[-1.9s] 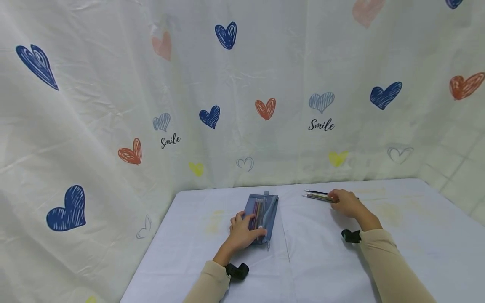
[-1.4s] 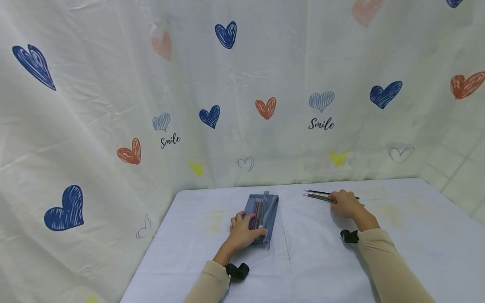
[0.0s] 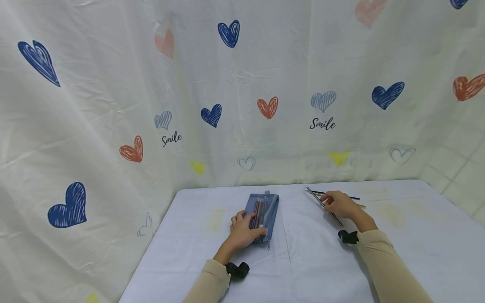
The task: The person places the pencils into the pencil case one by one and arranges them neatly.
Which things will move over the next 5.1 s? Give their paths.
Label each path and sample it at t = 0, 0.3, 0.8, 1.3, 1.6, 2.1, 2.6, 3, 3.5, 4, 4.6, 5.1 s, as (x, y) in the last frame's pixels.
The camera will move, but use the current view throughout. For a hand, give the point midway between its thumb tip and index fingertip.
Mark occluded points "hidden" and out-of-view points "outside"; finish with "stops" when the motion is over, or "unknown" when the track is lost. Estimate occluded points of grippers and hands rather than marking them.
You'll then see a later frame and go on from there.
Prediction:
black pencil: (325, 207) (320, 205) (314, 206) (306, 211) (301, 215) (295, 219) (289, 222) (282, 220) (276, 220) (271, 219) hidden hidden
right hand: (331, 206) (326, 204) (319, 204) (312, 208) (306, 212) (300, 216) (293, 218) (288, 217) (283, 217) (279, 216) (275, 219) (281, 217)

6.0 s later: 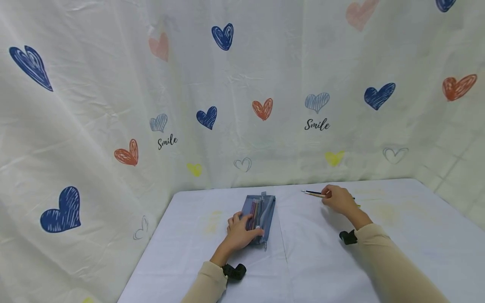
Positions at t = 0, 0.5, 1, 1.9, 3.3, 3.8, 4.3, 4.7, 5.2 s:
yellow pencil: (331, 199) (331, 199) (331, 198) (330, 199) (309, 208) (300, 212) (289, 221) (280, 224) (270, 222)
right hand: (330, 199) (338, 198) (338, 200) (334, 201) (314, 201) (306, 206) (296, 215) (286, 219) (277, 215)

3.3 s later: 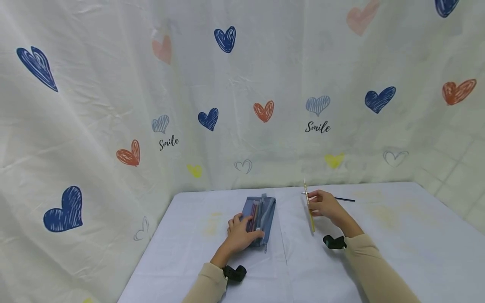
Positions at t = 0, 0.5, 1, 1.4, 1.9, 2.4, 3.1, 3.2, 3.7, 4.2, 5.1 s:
yellow pencil: (309, 210) (301, 214) (290, 222) (280, 226) (270, 223) (266, 222) hidden hidden hidden hidden hidden
right hand: (315, 203) (306, 208) (296, 217) (286, 221) (277, 217) (276, 216) (275, 218) (277, 217) (292, 208) (315, 197) (334, 198)

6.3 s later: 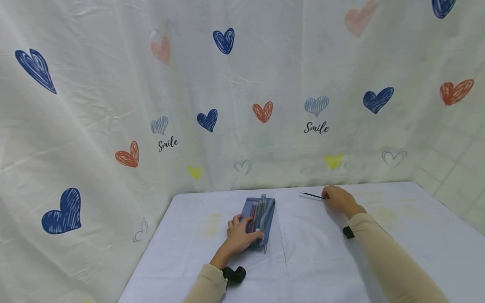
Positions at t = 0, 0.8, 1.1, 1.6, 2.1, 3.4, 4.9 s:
dark blue pencil: (327, 199) (316, 199) (311, 204) (302, 209) (296, 216) (280, 228) hidden
right hand: (332, 201) (319, 197) (314, 200) (307, 205) (301, 210) (286, 223) (272, 218)

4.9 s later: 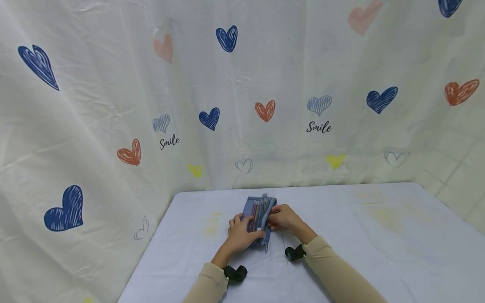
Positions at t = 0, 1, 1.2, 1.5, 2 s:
right hand: (274, 217) (291, 211) (295, 207) (298, 204) (303, 200)

